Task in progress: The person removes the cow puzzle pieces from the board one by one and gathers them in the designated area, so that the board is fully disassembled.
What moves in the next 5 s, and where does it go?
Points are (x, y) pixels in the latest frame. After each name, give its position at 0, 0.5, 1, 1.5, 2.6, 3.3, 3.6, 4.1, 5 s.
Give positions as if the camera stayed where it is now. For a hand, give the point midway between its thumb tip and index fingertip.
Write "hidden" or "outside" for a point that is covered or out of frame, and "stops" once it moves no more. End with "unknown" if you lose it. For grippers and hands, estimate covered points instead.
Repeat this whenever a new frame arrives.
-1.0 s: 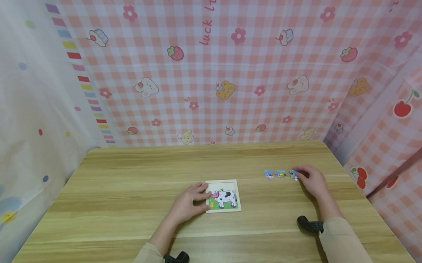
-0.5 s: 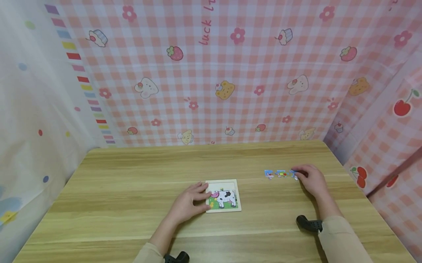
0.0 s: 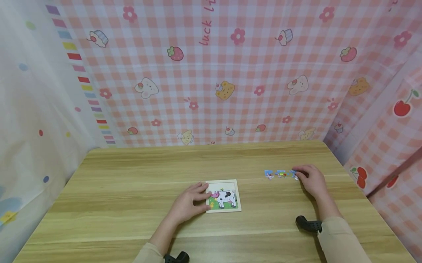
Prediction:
right hand: (291, 168) (291, 166) (269, 167) (244, 175) (213, 189) (210, 193) stops

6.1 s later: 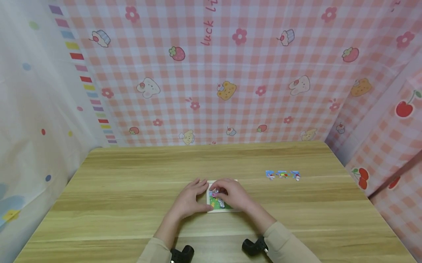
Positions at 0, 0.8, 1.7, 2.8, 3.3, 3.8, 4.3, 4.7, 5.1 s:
pink cow head puzzle piece: (214, 194) (218, 191) (244, 192) (274, 187) stops
right hand: (211, 190) (215, 187) (239, 186) (269, 182) (269, 182) (269, 182) (271, 180) (263, 180) (249, 186)

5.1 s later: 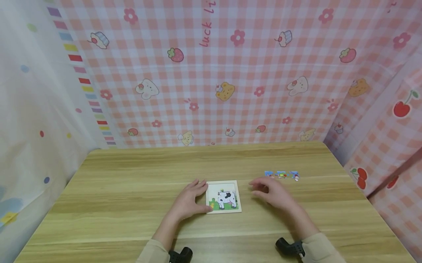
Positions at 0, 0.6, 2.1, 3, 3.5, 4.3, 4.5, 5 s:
right hand: (248, 186) (226, 192) (219, 195) (219, 194) (219, 193) (219, 190) (219, 190) (223, 187)

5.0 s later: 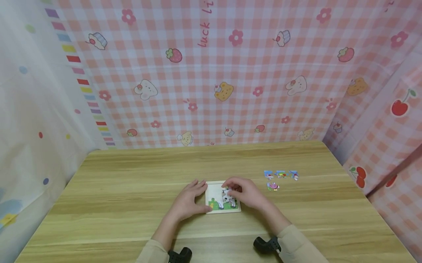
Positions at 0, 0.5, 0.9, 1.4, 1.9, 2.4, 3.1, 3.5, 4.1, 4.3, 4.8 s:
white cow body puzzle piece: (227, 194) (244, 192) (256, 192) (270, 192) (284, 189) stops
right hand: (223, 187) (240, 184) (252, 183) (264, 183) (279, 180) (282, 179) (282, 179) (282, 179) (281, 178) (282, 177) (274, 176)

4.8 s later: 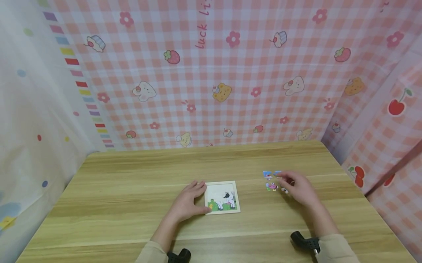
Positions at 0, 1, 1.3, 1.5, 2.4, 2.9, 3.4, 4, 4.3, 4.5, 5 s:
right hand: (273, 177) (245, 186) (235, 189) (230, 191) (225, 195) stops

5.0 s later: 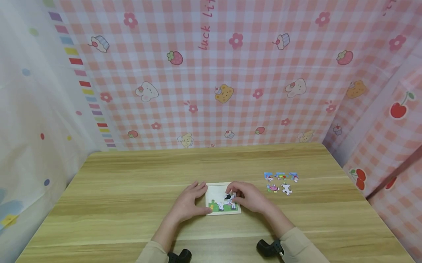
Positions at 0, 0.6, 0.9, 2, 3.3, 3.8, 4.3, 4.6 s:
black-spotted cow back puzzle piece: (229, 197) (230, 197) (229, 197) (240, 193) (287, 190) (297, 190) stops
right hand: (227, 194) (227, 193) (227, 193) (238, 188) (283, 184) (293, 184) stops

